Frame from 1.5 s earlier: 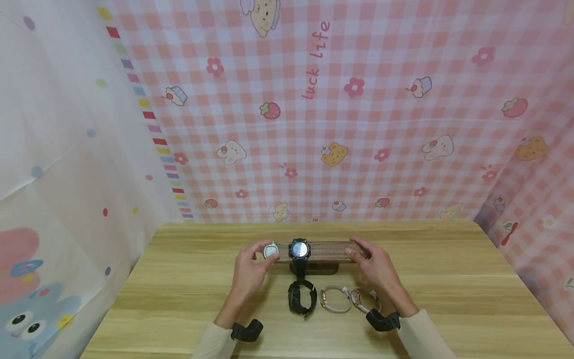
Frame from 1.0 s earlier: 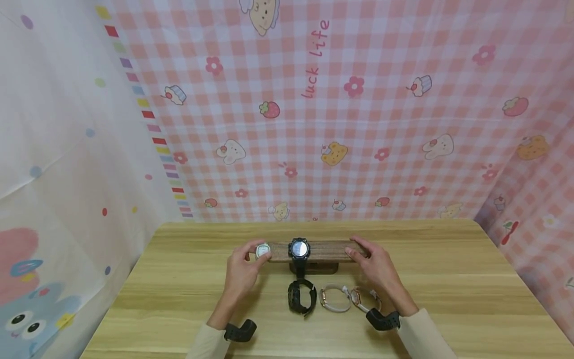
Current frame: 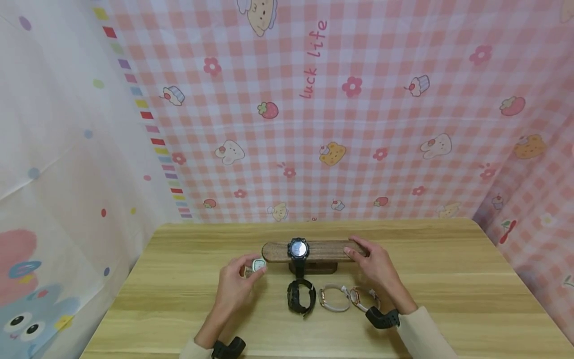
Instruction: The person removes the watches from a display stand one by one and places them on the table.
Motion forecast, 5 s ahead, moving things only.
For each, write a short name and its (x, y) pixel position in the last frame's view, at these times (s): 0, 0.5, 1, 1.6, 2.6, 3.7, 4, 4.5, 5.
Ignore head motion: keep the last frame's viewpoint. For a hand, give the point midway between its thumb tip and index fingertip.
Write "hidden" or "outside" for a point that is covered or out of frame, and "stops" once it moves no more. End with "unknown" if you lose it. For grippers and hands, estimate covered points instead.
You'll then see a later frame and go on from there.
pale mint-green watch: (257, 266) (267, 277) (273, 285) (276, 290) (277, 292) (269, 296) stops
left hand: (263, 260) (273, 271) (279, 279) (284, 283) (285, 283) (282, 243) (288, 238) (295, 240) (300, 245)

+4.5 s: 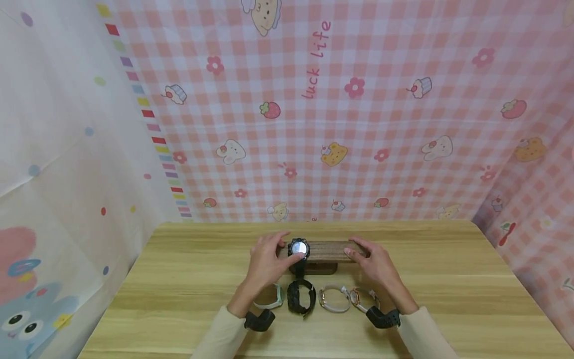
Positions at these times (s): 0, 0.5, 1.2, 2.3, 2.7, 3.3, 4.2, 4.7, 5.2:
black round-faced sports watch: (299, 250) (299, 251) (298, 251) (285, 251) (277, 251) (268, 251) (256, 253) (245, 258) (237, 266)
left hand: (296, 240) (301, 245) (300, 246) (289, 245) (281, 245) (272, 246) (260, 248) (250, 252) (244, 259)

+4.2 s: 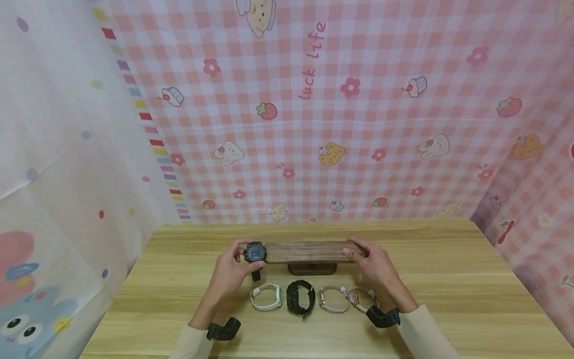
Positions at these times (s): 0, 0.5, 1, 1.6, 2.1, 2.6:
black round-faced sports watch: (255, 254) (244, 259) (236, 267) (234, 282) (235, 290) (236, 291)
left hand: (259, 249) (248, 253) (243, 261) (241, 274) (242, 282) (243, 283)

